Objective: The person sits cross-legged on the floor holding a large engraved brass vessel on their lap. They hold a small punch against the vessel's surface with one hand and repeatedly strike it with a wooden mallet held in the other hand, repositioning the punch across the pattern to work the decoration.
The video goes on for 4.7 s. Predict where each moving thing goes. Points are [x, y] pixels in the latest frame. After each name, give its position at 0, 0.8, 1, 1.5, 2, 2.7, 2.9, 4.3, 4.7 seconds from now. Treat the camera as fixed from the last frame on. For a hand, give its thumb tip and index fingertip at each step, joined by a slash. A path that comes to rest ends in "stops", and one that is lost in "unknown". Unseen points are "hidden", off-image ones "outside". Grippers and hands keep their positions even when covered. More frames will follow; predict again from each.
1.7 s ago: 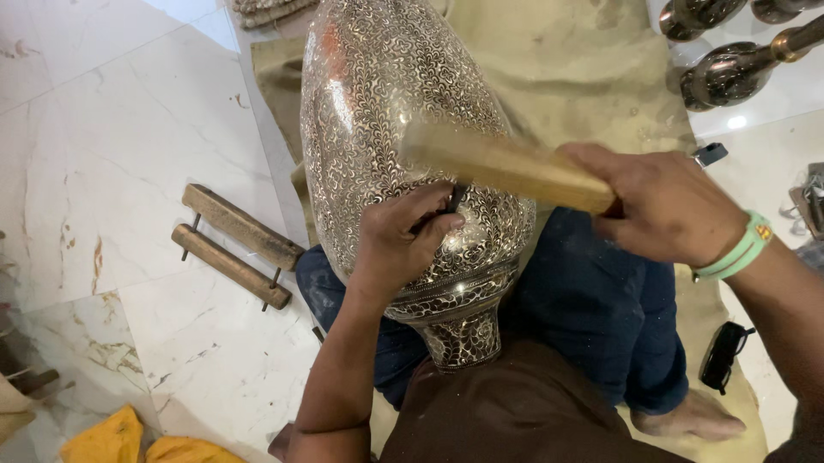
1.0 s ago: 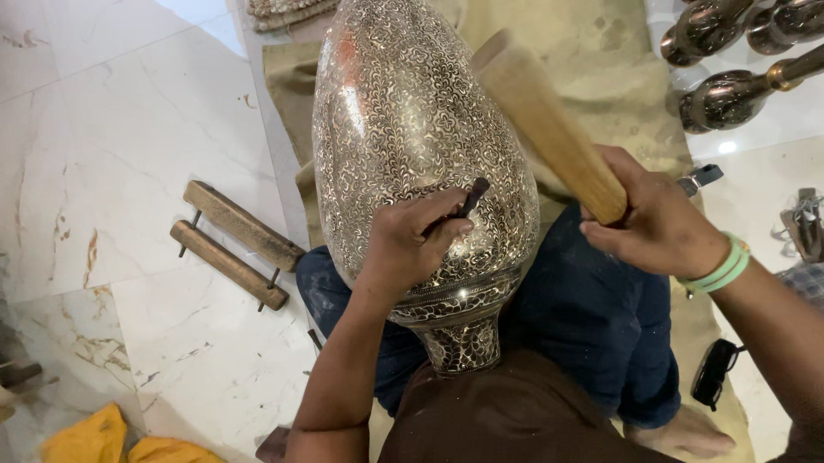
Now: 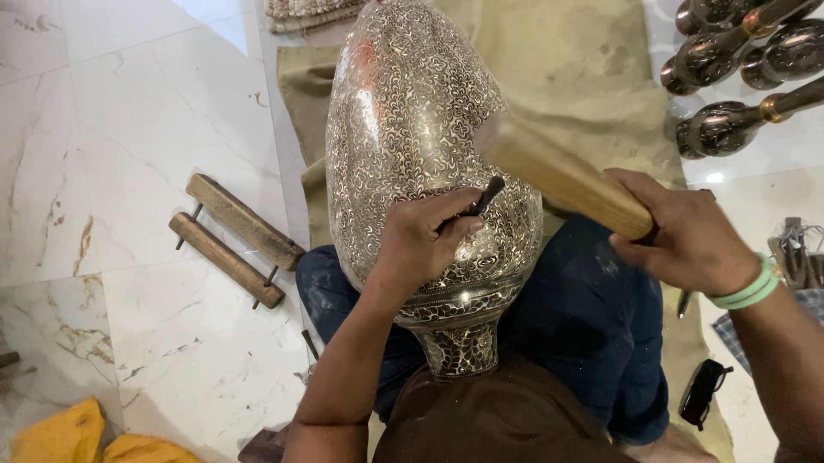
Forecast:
wooden mallet stick: [569, 180] [569, 106] [603, 113] [604, 148] [503, 89] [527, 85] [522, 114] [540, 146] [543, 138]
small dark metal punch: [485, 198] [476, 187] [480, 190] [461, 181] [461, 183] [465, 182] [467, 182] [479, 183] [481, 176]
left hand: [481, 223]/[479, 191] [479, 215]/[474, 180] [481, 218]/[477, 182] [469, 205]/[458, 176] [471, 205]/[460, 175] [472, 208]/[461, 175] [474, 207]/[462, 174] [485, 203]/[477, 170] [485, 200]/[475, 170]
right hand: [611, 249]/[595, 180] [594, 217]/[581, 139] [595, 227]/[591, 145] [601, 228]/[625, 164] [560, 187]/[545, 114] [589, 197]/[560, 112] [589, 197]/[560, 120] [612, 201]/[578, 127] [620, 190]/[587, 119]

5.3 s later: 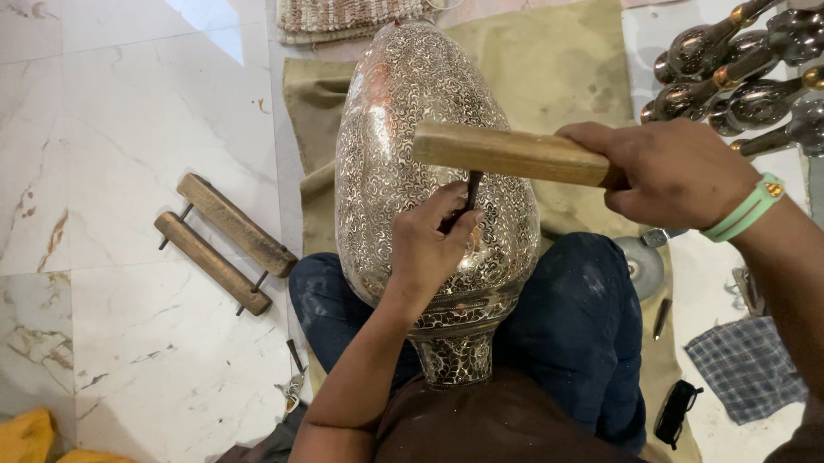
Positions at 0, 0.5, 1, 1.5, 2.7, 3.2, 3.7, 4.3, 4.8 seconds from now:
wooden mallet stick: [521, 156] [617, 183] [604, 259] [600, 258] [528, 141] [471, 142] [470, 116] [477, 118] [492, 124]
small dark metal punch: [472, 192] [284, 234] [283, 363] [238, 316] [443, 191] [443, 193] [446, 191] [452, 188] [458, 188]
left hand: [480, 211]/[469, 186] [311, 237]/[283, 215] [303, 338]/[279, 331] [245, 302]/[235, 298] [458, 213]/[439, 180] [460, 212]/[440, 183] [461, 210]/[443, 182] [466, 209]/[451, 182] [469, 209]/[455, 181]
right hand: [604, 195]/[560, 129] [593, 243]/[619, 184] [570, 281]/[597, 244] [569, 279]/[594, 245] [577, 204]/[577, 149] [592, 179]/[538, 119] [575, 179]/[531, 113] [590, 177]/[536, 120] [579, 179]/[543, 107]

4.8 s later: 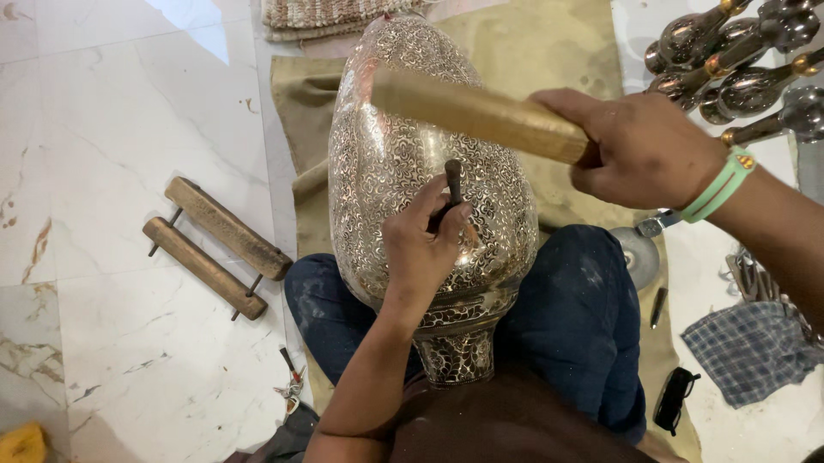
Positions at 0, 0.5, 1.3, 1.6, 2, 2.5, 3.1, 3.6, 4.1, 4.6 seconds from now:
wooden mallet stick: [487, 118] [510, 140] [514, 102] [513, 142] [477, 131] [502, 123] [629, 238] [638, 134] [541, 210] [559, 180]
small dark metal punch: [453, 184] [457, 183] [462, 180] [450, 182] [440, 184] [402, 192] [435, 233] [444, 231] [448, 237] [454, 229]
left hand: [465, 205]/[450, 177] [469, 206]/[457, 176] [471, 202]/[461, 173] [464, 199]/[449, 176] [461, 202]/[436, 180] [428, 206]/[414, 195] [452, 247]/[428, 221] [461, 251]/[441, 219] [463, 249]/[445, 217] [465, 249]/[448, 221]
right hand: [576, 171]/[537, 100] [595, 175]/[554, 109] [598, 175]/[558, 108] [604, 175]/[559, 111] [575, 144]/[522, 84] [586, 159]/[552, 94] [572, 276]/[606, 249] [583, 218]/[593, 161] [636, 231]/[576, 175] [637, 244]/[605, 175]

